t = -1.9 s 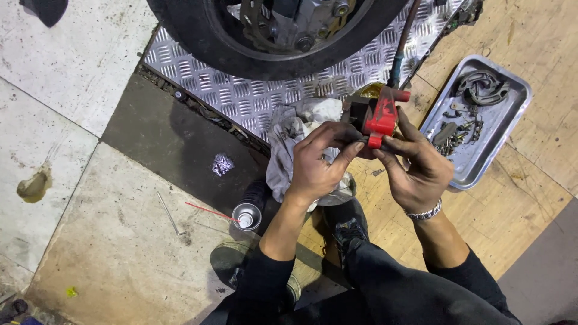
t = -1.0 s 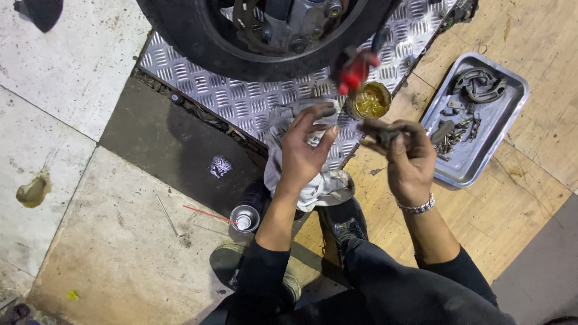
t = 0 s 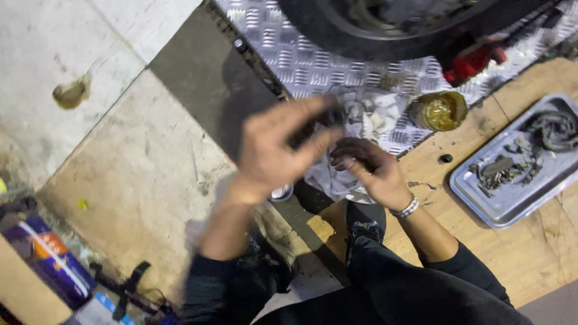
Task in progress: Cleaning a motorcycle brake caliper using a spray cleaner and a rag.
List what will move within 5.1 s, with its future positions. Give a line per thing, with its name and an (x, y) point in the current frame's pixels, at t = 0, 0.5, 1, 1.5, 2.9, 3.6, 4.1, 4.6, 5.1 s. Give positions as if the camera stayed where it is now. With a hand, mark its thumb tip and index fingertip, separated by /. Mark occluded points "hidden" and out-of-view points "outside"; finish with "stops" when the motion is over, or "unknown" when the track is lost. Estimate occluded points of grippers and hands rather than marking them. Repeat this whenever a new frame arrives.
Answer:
dark metal caliper bracket: (318, 124) (184, 154) (253, 136) (254, 136) (262, 139) (262, 138) (252, 138) (248, 137) (243, 134)
spray can with red straw: (282, 190) (285, 179) (322, 183) (310, 180) (310, 182) (309, 182) (314, 182) (297, 190) (298, 190)
left hand: (338, 135)/(332, 111) (201, 166)/(194, 147) (267, 138)/(259, 124) (269, 137)/(261, 123) (275, 141)/(269, 127) (274, 141)/(268, 127) (263, 139)/(257, 127) (256, 138)/(250, 129) (248, 134)/(240, 133)
right hand: (345, 160)/(342, 142) (277, 193)/(288, 155) (312, 192)/(335, 145) (300, 184)/(310, 148) (300, 185)/(308, 149) (300, 188)/(309, 148) (304, 184)/(320, 143) (288, 203)/(293, 168) (288, 204)/(293, 170)

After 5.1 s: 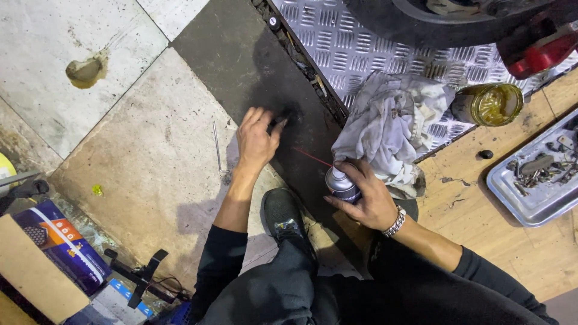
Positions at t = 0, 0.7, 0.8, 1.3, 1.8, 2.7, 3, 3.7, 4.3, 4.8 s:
dark metal caliper bracket: (278, 122) (279, 118) (280, 118) (283, 119) (284, 118) (281, 119) (281, 118) (288, 119) (291, 122) (293, 122)
spray can with red straw: (345, 186) (345, 186) (345, 186) (346, 186) (347, 185) (356, 180) (357, 179) (369, 180) stops
left hand: (283, 123)/(275, 121) (280, 119)/(276, 110) (280, 120)/(277, 111) (280, 117)/(273, 126) (288, 121)/(280, 126) (278, 115)/(271, 121) (284, 118)/(275, 117) (285, 123)/(283, 116) (293, 125)/(292, 114) (296, 129)/(292, 114)
right hand: (329, 199)/(337, 164) (329, 200)/(336, 164) (330, 200)/(336, 164) (332, 200)/(338, 164) (332, 199)/(338, 164) (338, 188)/(353, 153) (339, 186)/(355, 151) (349, 177)/(373, 138) (345, 180)/(361, 141) (346, 176)/(361, 138)

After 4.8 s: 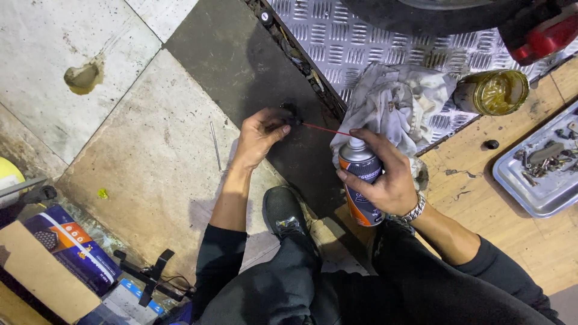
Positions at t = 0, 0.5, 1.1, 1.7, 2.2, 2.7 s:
spray can with red straw: (362, 181) (361, 180) (361, 180) (361, 183) (360, 183) (353, 171)
right hand: (342, 174)/(355, 135) (341, 173)/(354, 134) (339, 172)/(352, 134) (340, 175)/(355, 135) (339, 176)/(354, 139) (336, 181)/(339, 148)

